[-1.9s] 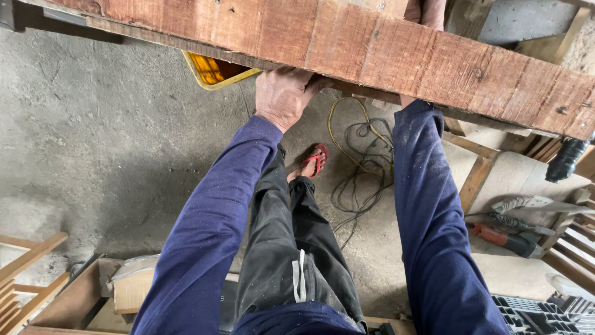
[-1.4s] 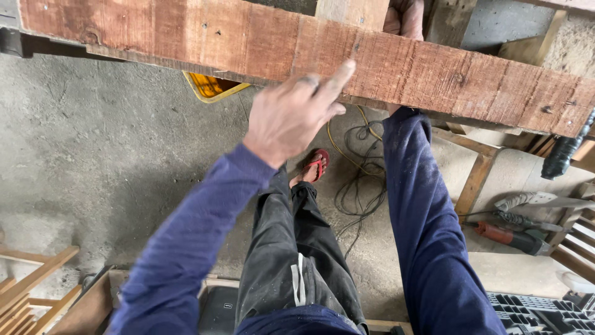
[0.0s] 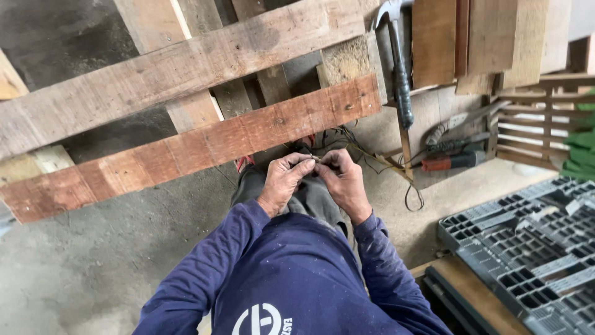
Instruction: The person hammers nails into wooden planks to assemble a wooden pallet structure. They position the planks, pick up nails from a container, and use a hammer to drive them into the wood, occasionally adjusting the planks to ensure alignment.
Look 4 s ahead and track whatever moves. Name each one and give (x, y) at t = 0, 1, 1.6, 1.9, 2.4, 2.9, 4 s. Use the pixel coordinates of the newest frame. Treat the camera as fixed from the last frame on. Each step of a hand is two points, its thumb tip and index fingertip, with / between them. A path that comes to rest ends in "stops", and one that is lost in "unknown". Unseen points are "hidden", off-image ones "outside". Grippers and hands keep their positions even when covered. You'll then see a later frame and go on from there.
claw hammer with black grip: (398, 58) (413, 86) (239, 195) (234, 201) (241, 207) (228, 225) (235, 216)
steel nail: (316, 159) (210, 158) (209, 144) (211, 140) (223, 151) stops
left hand: (311, 162)/(316, 159) (207, 167)/(209, 163) (203, 153)/(201, 149) (200, 150)/(199, 144) (211, 160)/(214, 154) (210, 165)/(212, 159) (162, 121)/(160, 115)
right hand: (317, 163)/(324, 159) (392, 122)/(397, 115) (241, 229)/(249, 224) (232, 230)/(239, 231) (240, 234)/(245, 236) (233, 251)/(239, 249) (241, 238)/(243, 240)

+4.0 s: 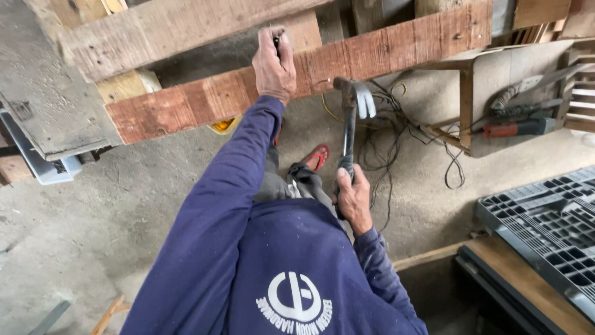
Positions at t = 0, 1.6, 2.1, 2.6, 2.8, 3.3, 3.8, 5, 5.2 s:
claw hammer with black grip: (349, 138) (362, 132) (351, 133) (347, 136) (484, 200) (430, 182) (355, 135) (375, 31) (375, 31)
long pale wooden plank: (228, 17) (228, 17) (228, 17) (228, 17) (228, 17) (228, 17) (228, 17) outside outside
left hand: (283, 35)/(280, 30) (288, 33)/(286, 32) (284, 35)/(283, 37) (286, 32)/(285, 33) (283, 30)/(281, 31) (279, 31)/(280, 32) (278, 31)/(281, 29) outside/(219, 9) outside
right hand: (342, 168)/(340, 172) (347, 164)/(346, 166) (339, 161)/(339, 172) (337, 164)/(336, 168) (426, 195)/(411, 182) (427, 197)/(416, 163) (339, 173)/(337, 180) outside outside

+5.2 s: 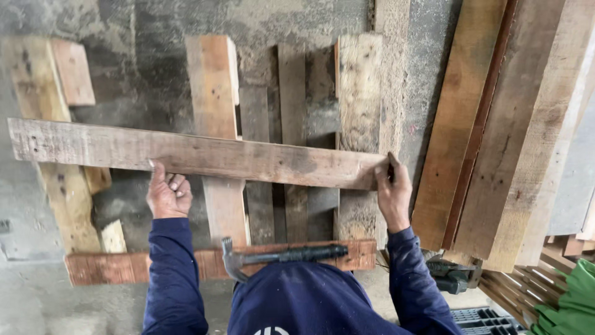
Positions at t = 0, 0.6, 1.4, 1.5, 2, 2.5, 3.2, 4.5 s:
long pale wooden plank: (200, 154) (239, 56) (266, 48) (261, 47) (249, 52) (249, 52) (260, 52) (247, 57)
handful of nails: hidden hidden hidden hidden (327, 105) hidden hidden (326, 38)
left hand: (154, 162)/(162, 170) (169, 74)/(155, 95) (318, 93)/(307, 34) (314, 89)/(305, 29) (347, 102)/(332, 89) (356, 107)/(338, 87) (367, 66)/(355, 24) (342, 30)/(332, 18)
right hand: (380, 167)/(393, 149) (377, 62)/(385, 55) (372, 63)/(388, 41) (372, 65)/(385, 45) (367, 97)/(373, 109) (371, 98)/(365, 106) (382, 72)/(388, 58) (369, 105)/(369, 99)

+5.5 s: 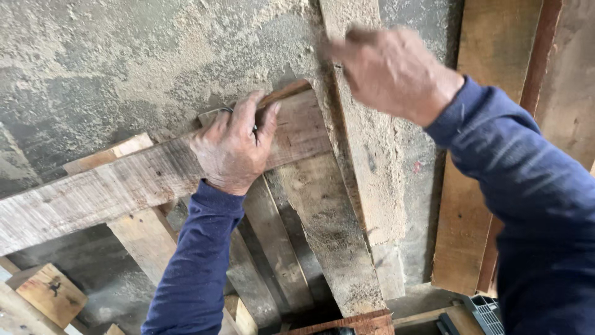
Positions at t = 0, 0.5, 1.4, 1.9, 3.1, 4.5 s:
long pale wooden plank: (158, 174) (156, 174) (156, 177) (135, 177) (145, 174) (152, 162)
left hand: (275, 110)/(256, 92) (275, 105)/(257, 90) (271, 107)/(259, 93) (290, 117)/(269, 100) (294, 176)/(252, 98) (335, 95)/(319, 90)
right hand: (354, 66)/(328, 43) (366, 35)/outside (345, 123)/(333, 109) (330, 187)/(350, 194) (358, 143)/(366, 113) (351, 132)/(356, 107)

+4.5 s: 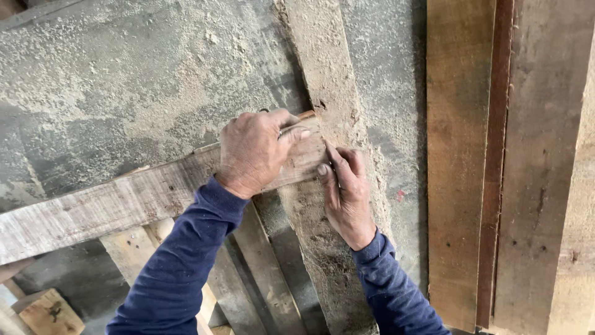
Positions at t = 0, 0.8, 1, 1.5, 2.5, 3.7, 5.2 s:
claw hammer with black grip: hidden hidden outside outside outside (342, 269) (315, 266)
long pale wooden plank: (153, 194) (141, 187) (128, 180) (128, 180) (128, 180) (128, 180) (154, 181)
handful of nails: hidden hidden hidden outside outside (282, 130) (288, 142)
steel nail: hidden hidden hidden hidden hidden (297, 122) (303, 133)
left hand: (307, 135)/(295, 131) (307, 119)/(291, 114) (200, 161)/(221, 165) outside outside (303, 130)/(300, 126) (310, 135)/(299, 140)
right hand: (323, 167)/(326, 145) (324, 164)/(327, 149) (315, 202)/(328, 177) outside outside (348, 313)/(361, 299) (368, 287)/(350, 254)

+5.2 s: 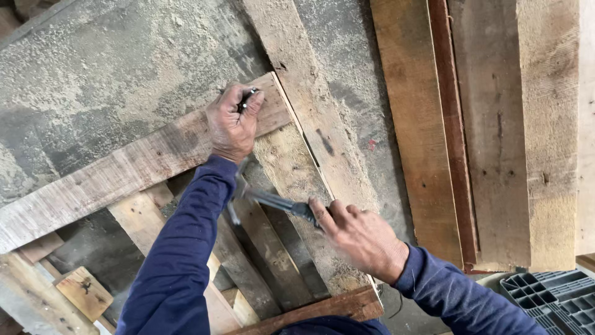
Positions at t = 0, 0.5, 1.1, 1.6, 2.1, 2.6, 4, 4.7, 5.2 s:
claw hammer with black grip: (277, 203) (294, 225) (314, 155) (303, 154) (364, 149) (335, 130) (292, 211) outside outside
long pale wooden plank: (149, 162) (136, 170) (138, 162) (139, 166) (128, 170) (123, 168) (99, 167) stops
handful of nails: (244, 101) (241, 105) (255, 99) (257, 102) (217, 96) (198, 92) hidden outside hidden
left hand: (262, 92)/(255, 100) (255, 96)/(258, 96) (272, 96)/(269, 82) (269, 95)/(270, 84) (216, 87)/(225, 76) (199, 89)/(210, 87) (202, 83)/(190, 67) outside outside
right hand: (336, 225)/(316, 197) (323, 262)/(327, 236) (308, 219)/(315, 206) (306, 205)/(314, 200) (359, 253)/(346, 240) (334, 199)/(326, 191) (306, 256)/(310, 250) outside outside

